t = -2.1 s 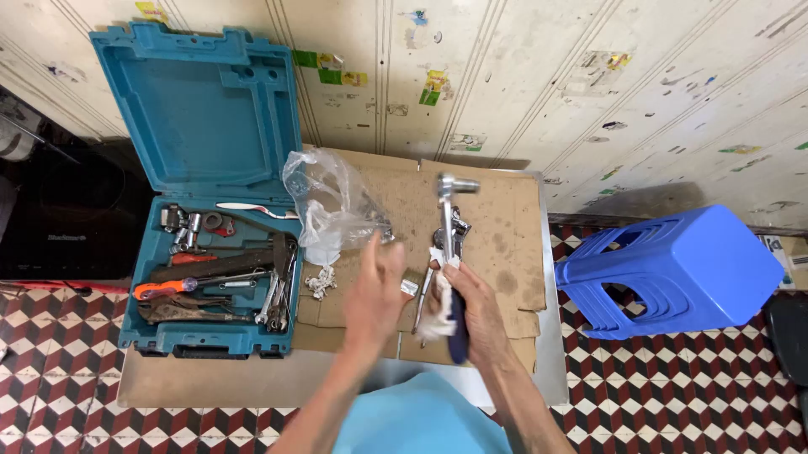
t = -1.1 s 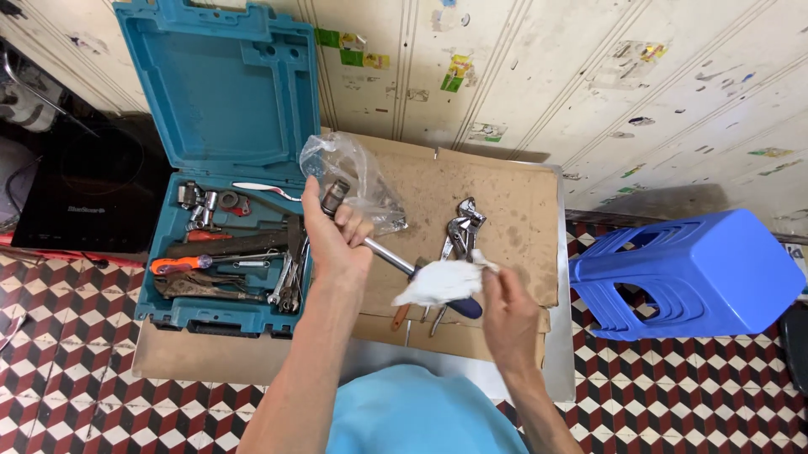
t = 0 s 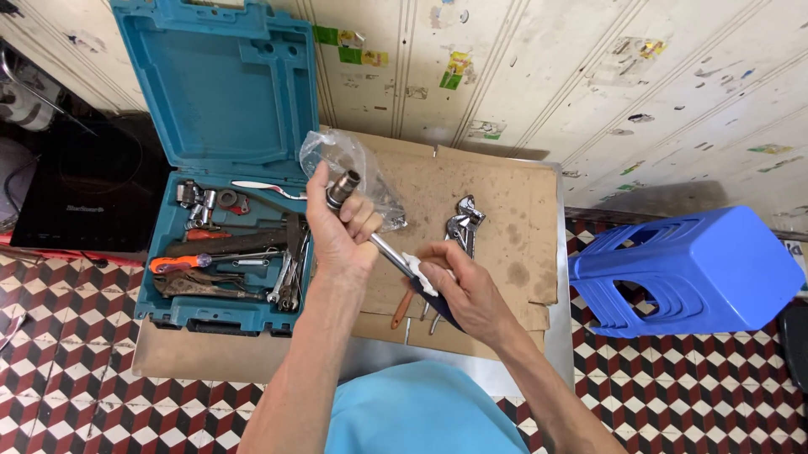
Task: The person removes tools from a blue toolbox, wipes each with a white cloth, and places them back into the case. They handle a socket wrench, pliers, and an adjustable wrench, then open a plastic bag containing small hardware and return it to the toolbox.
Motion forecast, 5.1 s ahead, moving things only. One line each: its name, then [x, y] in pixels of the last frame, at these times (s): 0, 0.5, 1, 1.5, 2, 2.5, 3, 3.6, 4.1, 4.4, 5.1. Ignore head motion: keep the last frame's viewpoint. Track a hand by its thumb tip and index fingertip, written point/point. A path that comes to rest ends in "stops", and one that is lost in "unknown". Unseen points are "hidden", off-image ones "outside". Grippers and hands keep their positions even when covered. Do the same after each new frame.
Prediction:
ratchet socket wrench with navy handle: [399, 261] [390, 261] [394, 271] [387, 311] [381, 311] [382, 311] [377, 309] [356, 310] [365, 265] [365, 257] [366, 270]
white wiping cloth: [419, 274] [427, 287] [421, 307] [396, 225] [417, 224] [435, 223] [432, 234] [416, 268] [437, 297] [447, 254] [447, 283]
left hand: [316, 159]/[336, 204] [316, 167]/[343, 177] [349, 175]/[381, 173] [421, 220]/[424, 207] [408, 233]/[407, 206] [398, 208]/[406, 207] [395, 210]/[398, 211] [397, 215]/[398, 205] [418, 223]/[412, 196] [409, 214]/[402, 192] [421, 254]/[409, 206]
right hand: [417, 270]/[411, 257] [423, 273]/[402, 289] [426, 302]/[415, 292] [401, 221]/[400, 207] [426, 212]/[416, 212] [432, 211]/[431, 212] [425, 240]/[425, 227] [429, 253]/[426, 244] [431, 248]/[436, 244] [437, 246]/[431, 237] [454, 258]/[443, 261]

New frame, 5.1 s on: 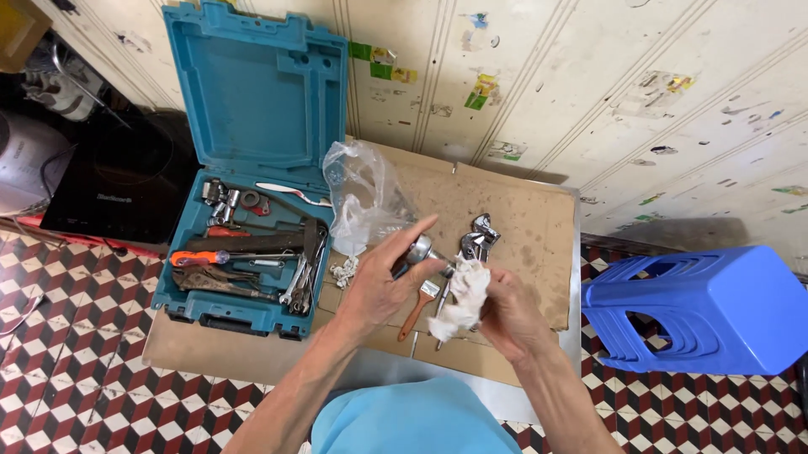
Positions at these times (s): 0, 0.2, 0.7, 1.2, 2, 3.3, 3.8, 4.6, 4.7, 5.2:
ratchet socket wrench with navy handle: [386, 277] [383, 278] [377, 301] [373, 318] [379, 298] [417, 288] [512, 311] [412, 258] [418, 257] [428, 269]
white wiping cloth: [462, 298] [478, 296] [440, 280] [442, 277] [439, 255] [507, 300] [499, 284] [489, 265] [491, 263] [506, 308]
left hand: [442, 266]/[433, 219] [442, 273]/[436, 223] [427, 249]/[418, 222] [425, 251]/[418, 226] [430, 245]/[418, 227] [348, 306]/[341, 298] [544, 327]/[527, 296] [366, 253]/[366, 253] [380, 258]/[376, 253] [375, 259]/[384, 261]
right hand: [471, 274]/[460, 275] [473, 278]/[463, 280] [447, 287]/[443, 261] [455, 277]/[458, 270] [439, 277]/[432, 264] [463, 300]/[471, 309] [446, 313]/[457, 314] [468, 263]/[476, 279] [475, 259]/[480, 276] [477, 296]/[501, 310]

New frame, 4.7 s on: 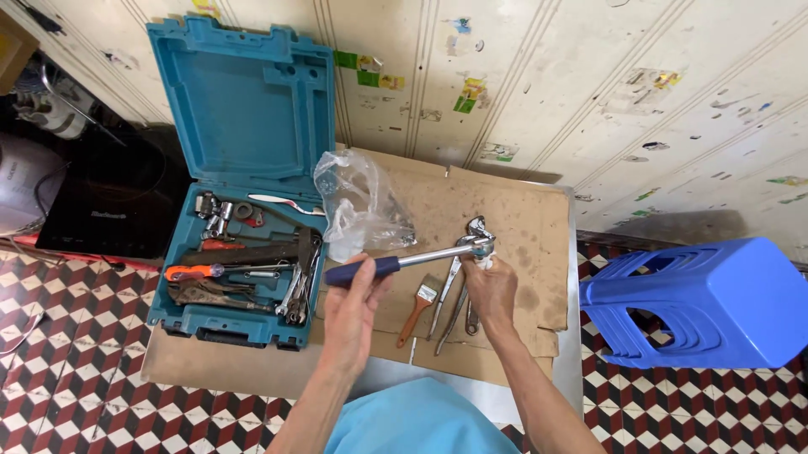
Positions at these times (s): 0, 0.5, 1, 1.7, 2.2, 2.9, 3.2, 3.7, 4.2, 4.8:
ratchet socket wrench with navy handle: [410, 260] [422, 271] [384, 279] [208, 264] [251, 245] [259, 235] [258, 232] stops
white wiping cloth: [485, 262] [499, 307] [456, 282] [245, 320] [271, 299] [293, 323] [289, 326] [286, 328] [298, 342] [306, 345]
left hand: [371, 263]/[367, 258] [368, 264]/[377, 265] [321, 281]/[333, 275] [203, 257]/[221, 256] [236, 248]/[258, 233] [232, 243]/[260, 224] [232, 240]/[256, 223] [276, 235]/[282, 224] [272, 253]/[287, 240] [278, 267]/[286, 253]
right hand: [469, 258]/[474, 275] [470, 296]/[494, 309] [427, 290]/[445, 299] [221, 326]/[251, 344] [256, 304]/[249, 310] [280, 327]/[273, 333] [276, 329]/[272, 337] [272, 329]/[268, 337] [285, 341]/[279, 349] [293, 345]/[288, 350]

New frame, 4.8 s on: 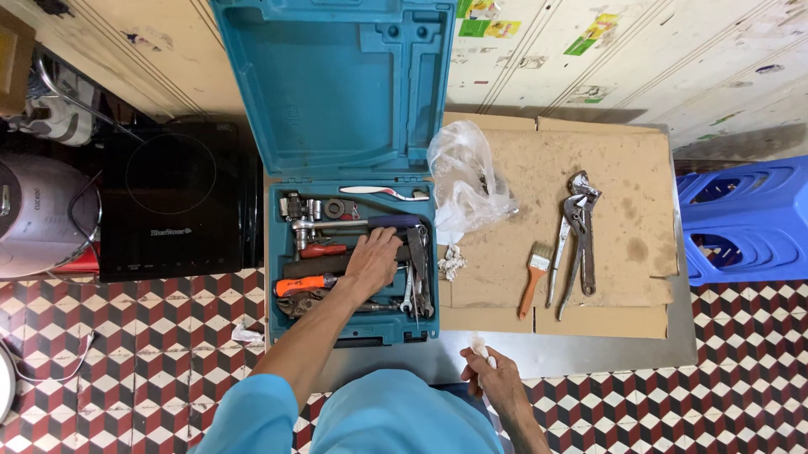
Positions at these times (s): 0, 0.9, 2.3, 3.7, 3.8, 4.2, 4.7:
white wiping cloth: [481, 351] [454, 338] [498, 334] [460, 349] [455, 349] [463, 329] [504, 307]
left hand: [392, 263]/[397, 247] [366, 301]/[344, 267] [387, 277]/[365, 245] [447, 351]/[446, 339] [441, 350]/[442, 340] [448, 324]/[455, 321] [493, 304]/[492, 294]
right hand: [470, 353]/[459, 357] [443, 347]/[436, 354] [493, 338]/[484, 325] [470, 294]/[462, 273] [455, 294]/[446, 273] [477, 277]/[470, 268] [548, 294]/[543, 299]

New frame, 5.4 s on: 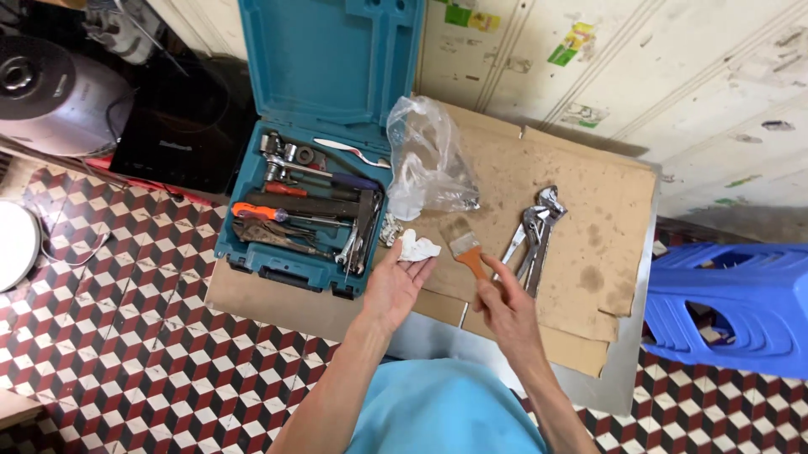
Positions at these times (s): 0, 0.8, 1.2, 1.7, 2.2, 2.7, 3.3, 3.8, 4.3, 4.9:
white wiping cloth: [418, 247] [406, 231] [404, 238] [387, 288] [408, 294] [422, 287] [457, 272] [502, 253] [488, 261] [452, 318]
silver groove-joint pliers: [523, 246] [523, 246] [523, 246] [523, 246] [525, 249] [532, 263] [541, 257] [480, 250] [442, 267] [386, 282]
small paintbrush with orange handle: [472, 259] [459, 259] [446, 257] [459, 259] stops
left hand: [397, 237]/[413, 237] [396, 228]/[407, 222] [386, 236]/[395, 231] [376, 279]/[385, 274] [397, 281]/[406, 282] [415, 277]/[425, 280] [533, 242]/[534, 262] [505, 237]/[516, 234] [470, 246]/[478, 260] [395, 294]/[402, 294]
right hand: [482, 284]/[479, 260] [480, 279]/[469, 262] [472, 274]/[463, 269] [515, 274]/[517, 269] [498, 276]/[525, 270] [522, 270]/[523, 272] [510, 285]/[499, 279] [497, 265]/[514, 235] [487, 266]/[488, 261] [445, 319]/[457, 309]

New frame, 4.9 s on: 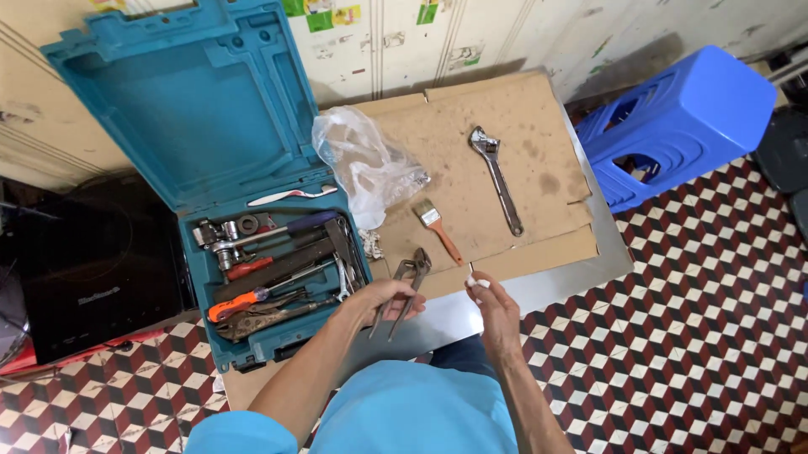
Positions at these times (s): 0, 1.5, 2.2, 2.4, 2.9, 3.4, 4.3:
white wiping cloth: [477, 282] [403, 263] [374, 280] [391, 269] hidden hidden hidden
silver groove-joint pliers: [401, 290] [395, 275] [393, 281] [394, 282] [391, 282] [396, 285] [401, 282]
left hand: [415, 295]/[419, 292] [399, 304]/[393, 299] [385, 314]/[385, 308] [384, 273]/[386, 290] [377, 277]/[381, 293] [391, 303]/[389, 299] [387, 313]/[378, 282]
right hand: [473, 287]/[476, 273] [398, 265]/[395, 259] [379, 291]/[369, 284] [391, 269]/[386, 259] [394, 266]/[392, 257] [403, 275]/[392, 268] [421, 294]/[414, 288]

